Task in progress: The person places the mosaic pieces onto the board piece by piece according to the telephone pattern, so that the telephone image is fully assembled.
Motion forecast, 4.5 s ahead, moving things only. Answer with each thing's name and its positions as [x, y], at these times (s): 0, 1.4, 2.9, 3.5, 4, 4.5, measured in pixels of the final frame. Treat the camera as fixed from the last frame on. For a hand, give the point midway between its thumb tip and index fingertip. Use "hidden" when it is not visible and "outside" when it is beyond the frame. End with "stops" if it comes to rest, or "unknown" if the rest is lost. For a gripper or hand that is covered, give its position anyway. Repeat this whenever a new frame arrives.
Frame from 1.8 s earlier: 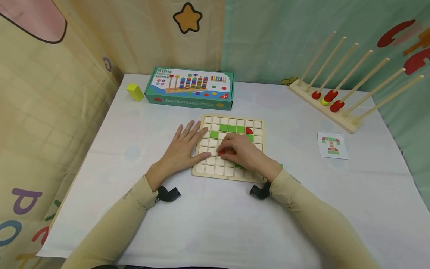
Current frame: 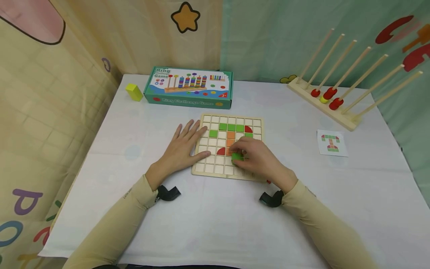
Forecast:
green square tile: hidden hidden [232, 157] [221, 159] stops
right hand: [231, 158] [246, 159] [231, 159] [218, 162] [230, 162] [265, 168]

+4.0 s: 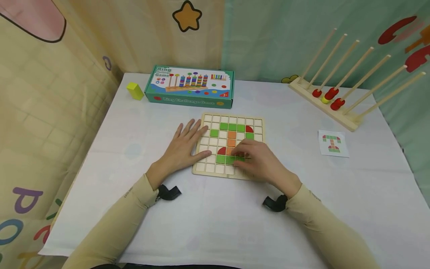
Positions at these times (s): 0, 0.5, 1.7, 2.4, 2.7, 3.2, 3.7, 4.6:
red quarter-circle tile: [270, 180] [270, 180] [276, 180] [239, 133] [219, 122] [215, 125] stops
right hand: [231, 162] [266, 168] [276, 183] [238, 135] [217, 124] [213, 126] [220, 129] [273, 135]

